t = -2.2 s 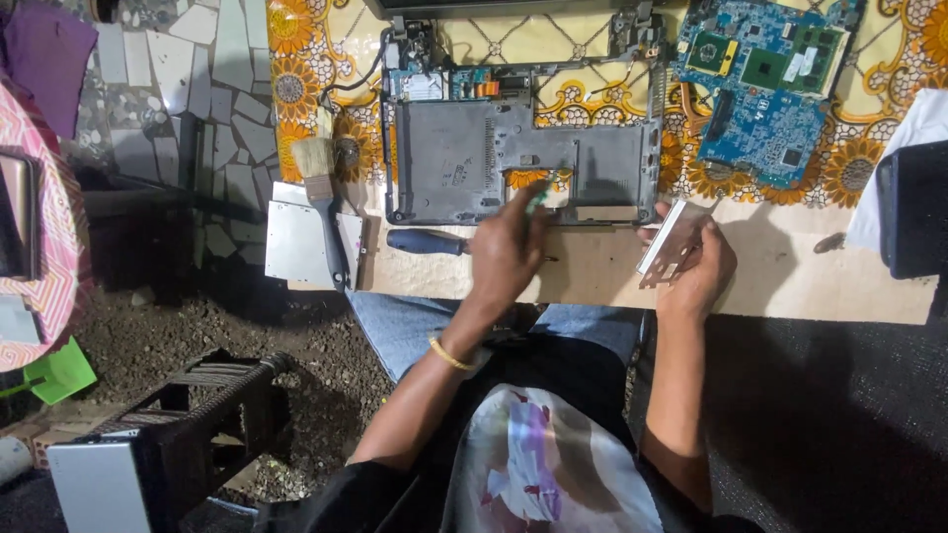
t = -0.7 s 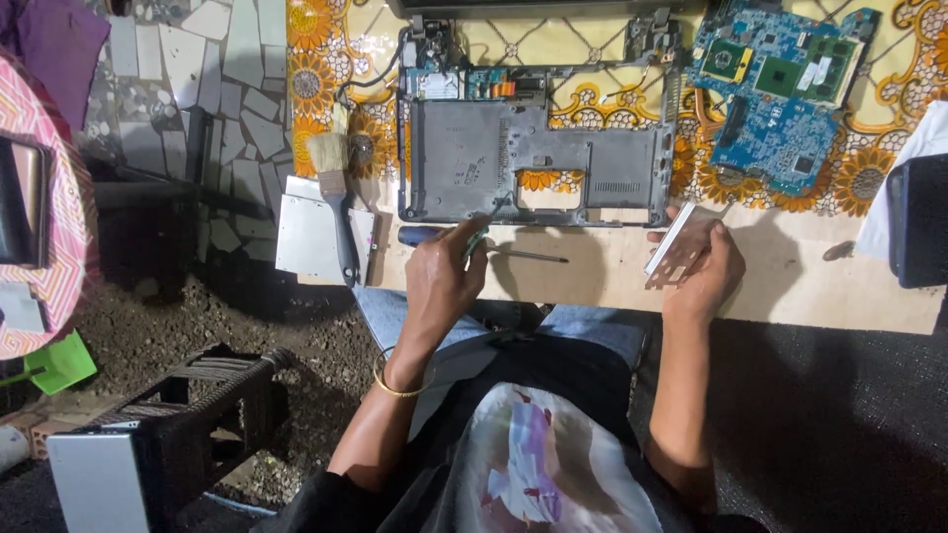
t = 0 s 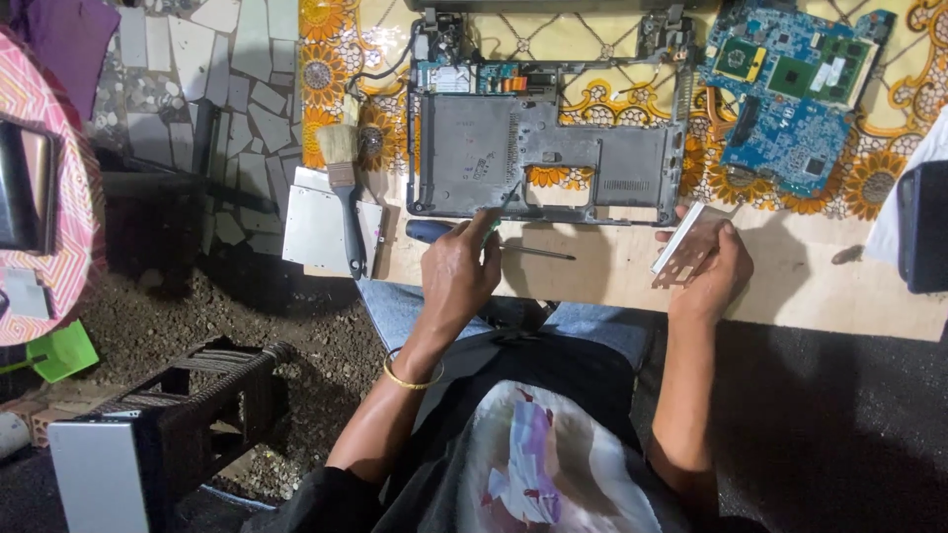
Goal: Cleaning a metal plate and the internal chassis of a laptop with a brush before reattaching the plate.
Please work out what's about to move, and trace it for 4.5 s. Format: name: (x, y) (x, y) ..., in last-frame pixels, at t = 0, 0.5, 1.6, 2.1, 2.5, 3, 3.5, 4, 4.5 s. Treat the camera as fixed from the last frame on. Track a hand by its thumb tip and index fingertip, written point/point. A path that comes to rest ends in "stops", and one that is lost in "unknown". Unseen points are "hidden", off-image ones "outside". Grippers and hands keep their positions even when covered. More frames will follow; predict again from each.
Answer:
green-handled screwdriver: (496, 218) (501, 214) (501, 205) (494, 210) (499, 196) (460, 169) (348, 208) (387, 214) (399, 211)
left hand: (494, 240)/(504, 214) (491, 247)/(504, 223) (485, 239)/(505, 219) (495, 228)/(498, 206) (488, 225)/(503, 213) (459, 190)/(477, 160) (363, 224)/(338, 197) (399, 241)/(381, 210) (364, 244)/(344, 234)

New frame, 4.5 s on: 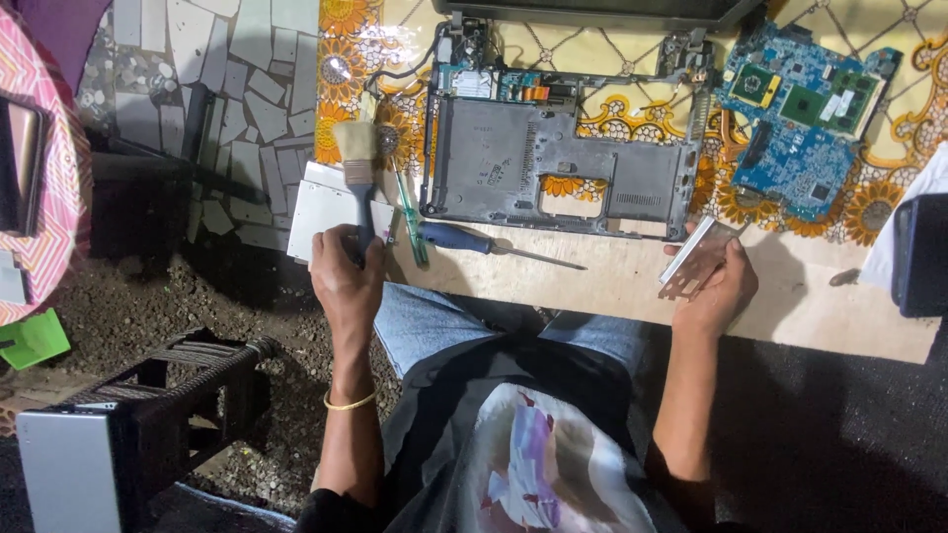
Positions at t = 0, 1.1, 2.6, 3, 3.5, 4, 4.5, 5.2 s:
dark-handled paintbrush: (360, 190) (498, 203) (667, 130) (671, 144) (673, 122) (651, 107) (657, 153) (562, 95)
left hand: (376, 241)/(356, 230) (481, 204)/(487, 211) (634, 171)/(641, 144) (604, 150)/(619, 155) (641, 166)/(650, 137) (607, 140)/(612, 120) (627, 147)/(641, 163) (545, 150)/(549, 117)

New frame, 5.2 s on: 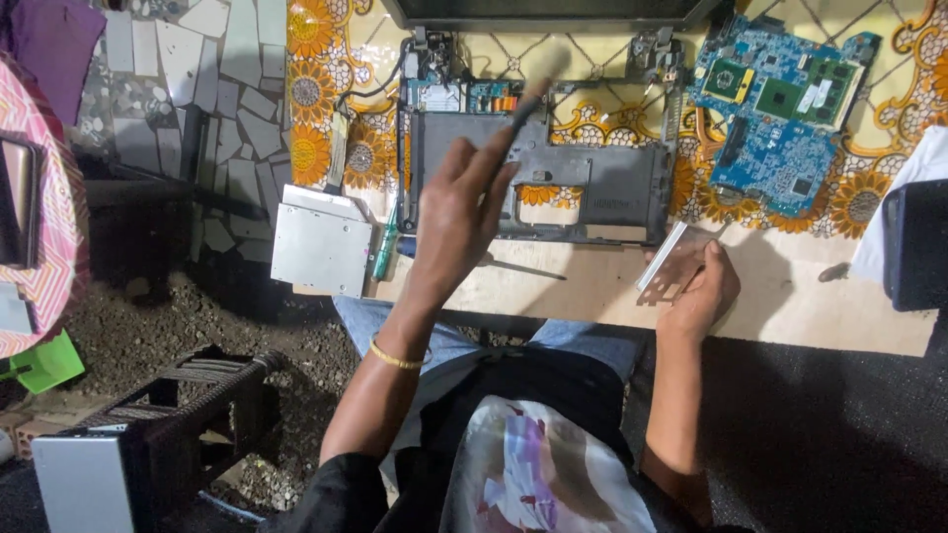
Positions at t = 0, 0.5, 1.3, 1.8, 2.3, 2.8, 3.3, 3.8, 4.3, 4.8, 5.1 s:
dark-handled paintbrush: (521, 113) (523, 115) (555, 122) (536, 111) (566, 145) (538, 126) (537, 218) (492, 243) (586, 243) (665, 221) (631, 233)
left hand: (511, 166)/(514, 133) (519, 158)/(530, 131) (530, 155)/(553, 131) (508, 155)/(518, 133) (531, 198)/(535, 179) (524, 181)/(523, 152) (515, 223)/(517, 217) (500, 275)/(498, 268) (582, 262)/(578, 254) (654, 244)/(656, 231) (603, 216)/(602, 237)
right hand: (719, 242)/(686, 249) (711, 238)/(689, 248) (719, 244)/(694, 252) (722, 242)/(687, 245) (721, 238)/(693, 251) (717, 242)/(690, 250) (722, 248)/(704, 259) (721, 237)/(709, 240) (723, 244)/(711, 237) (718, 248)/(697, 250) (730, 247)/(708, 248)

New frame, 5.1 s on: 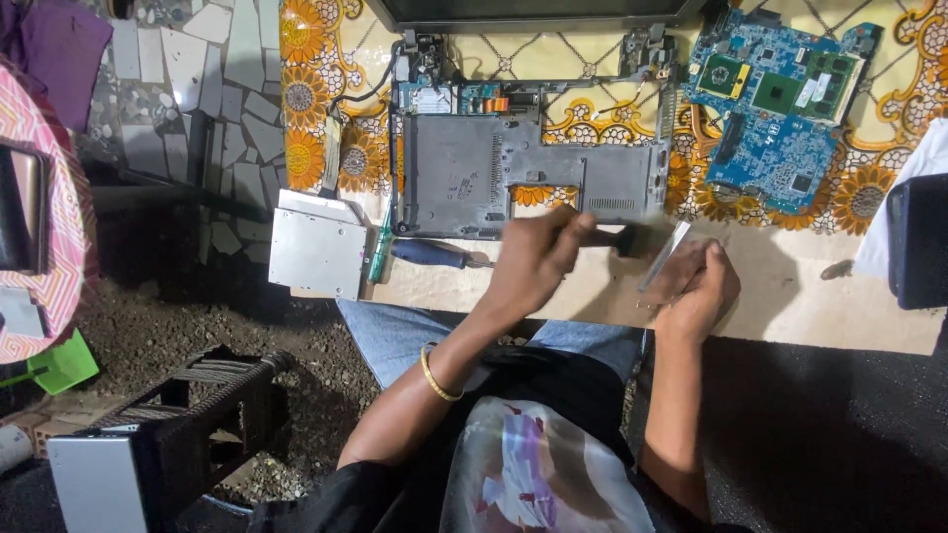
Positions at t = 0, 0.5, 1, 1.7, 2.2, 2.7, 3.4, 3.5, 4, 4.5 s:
dark-handled paintbrush: (615, 238) (594, 181) (594, 174) (618, 184) (498, 174) (532, 201) (312, 228) stops
perforated metal plate: (675, 265) (674, 264) (672, 262) (670, 263) (671, 263) (670, 265) (671, 265) (674, 263) (663, 259) (646, 283)
left hand: (587, 222)/(589, 241) (562, 188)/(572, 193) (565, 179)/(583, 182) (594, 201)/(606, 199) (495, 220)/(494, 202) (521, 235)/(526, 216) (327, 272)/(306, 253) (329, 273)/(307, 257) (458, 292)/(461, 269) (619, 295)/(612, 258)
right hand: (723, 247)/(702, 249) (720, 245)/(697, 246) (715, 242)/(692, 253) (716, 245)/(697, 262) (713, 242)/(689, 236) (713, 240)/(687, 231) (712, 242)/(683, 246) (714, 243)/(686, 251) (706, 248)/(695, 269) (667, 245)/(655, 279)

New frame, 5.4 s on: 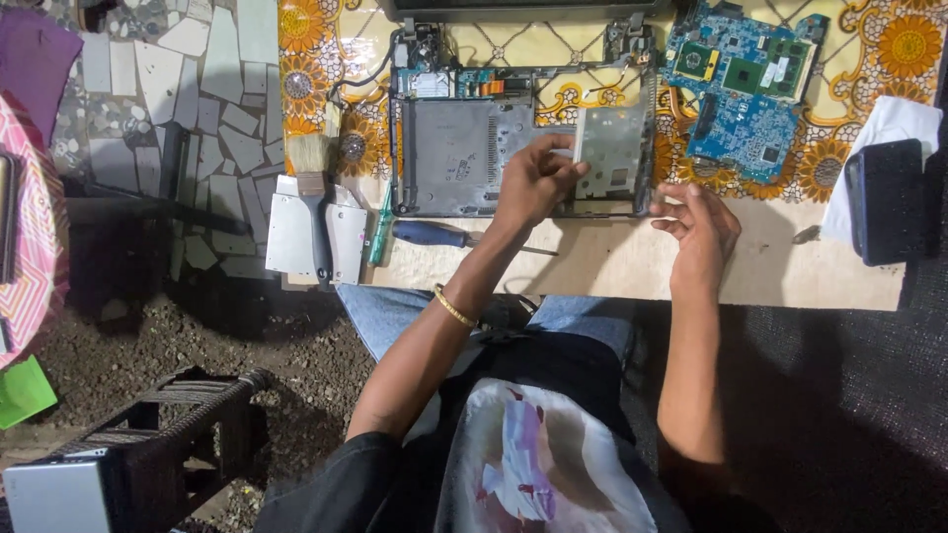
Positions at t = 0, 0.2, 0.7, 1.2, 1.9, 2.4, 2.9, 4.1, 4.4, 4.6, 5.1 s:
perforated metal plate: (610, 151) (620, 158) (616, 168) (614, 171) (609, 181) (611, 178) (610, 176) (590, 166) (591, 164) (610, 173) (605, 170)
left hand: (585, 168)/(581, 149) (597, 177)/(595, 157) (588, 185)/(589, 168) (590, 187)/(585, 164) (588, 195)/(575, 156) (591, 191)/(578, 164) (591, 192)/(579, 170) (577, 178)/(558, 155) (572, 173)/(566, 164) (592, 183)/(588, 172) (587, 182)/(576, 172)
right hand: (691, 186)/(672, 192) (682, 189)/(670, 192) (648, 192)/(650, 183) (650, 194)/(650, 183) (642, 192)/(645, 185) (628, 201)/(641, 179) (641, 206)/(660, 172) (628, 206)/(655, 189) (639, 201)/(657, 189) (656, 196)/(656, 187) (637, 199)/(654, 187)

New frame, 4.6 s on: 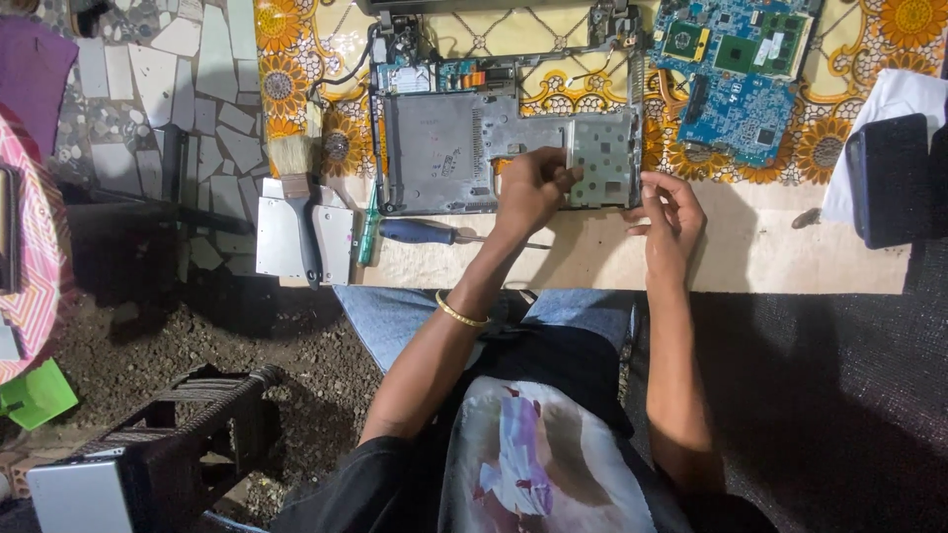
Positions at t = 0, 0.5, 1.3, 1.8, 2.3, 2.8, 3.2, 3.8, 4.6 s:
left hand: (581, 173)/(578, 162) (575, 173)/(564, 163) (573, 175)/(555, 130) (571, 176)/(568, 121) (591, 178)/(609, 157) (585, 176)/(604, 160) (502, 197)/(518, 168) (565, 154)/(575, 124) (626, 179)/(614, 136)
right hand: (646, 185)/(647, 176) (627, 188)/(645, 175) (643, 183)/(646, 174) (640, 179)/(648, 171) (643, 176)/(647, 170) (627, 175)/(644, 170) stops

